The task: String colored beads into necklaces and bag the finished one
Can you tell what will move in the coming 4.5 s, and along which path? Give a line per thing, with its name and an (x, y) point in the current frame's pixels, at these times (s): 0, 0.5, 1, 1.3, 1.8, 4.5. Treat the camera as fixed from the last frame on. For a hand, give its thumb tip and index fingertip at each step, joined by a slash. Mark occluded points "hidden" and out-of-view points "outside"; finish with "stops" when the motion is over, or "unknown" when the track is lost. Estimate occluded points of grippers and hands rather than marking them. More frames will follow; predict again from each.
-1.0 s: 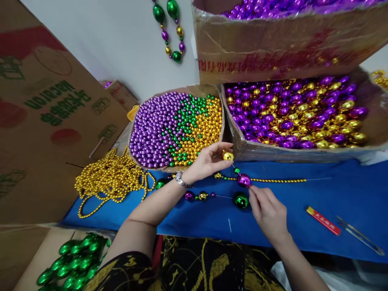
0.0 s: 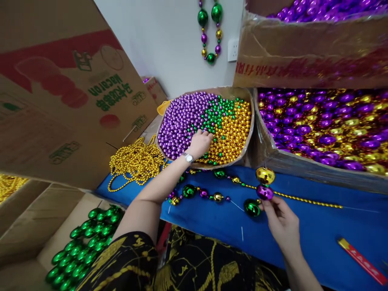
partly strung bead necklace: (253, 209) (251, 208) (252, 208) (254, 207) (253, 207) (209, 201)
large gold bead: (265, 175) (256, 176) (247, 172) (248, 172) (269, 195) (243, 200)
small purple bead: hidden hidden (238, 153) (241, 158) (268, 185) (251, 204)
left hand: (212, 141)/(213, 140) (211, 133)/(211, 132) (238, 153)/(240, 151) (241, 160)/(245, 155) (270, 189)/(269, 185) (110, 216)/(99, 213)
right hand: (262, 202)/(262, 199) (261, 205)/(259, 201) (264, 206)/(260, 202) (266, 207)/(261, 203) (274, 212)/(276, 206) (263, 211)/(258, 205)

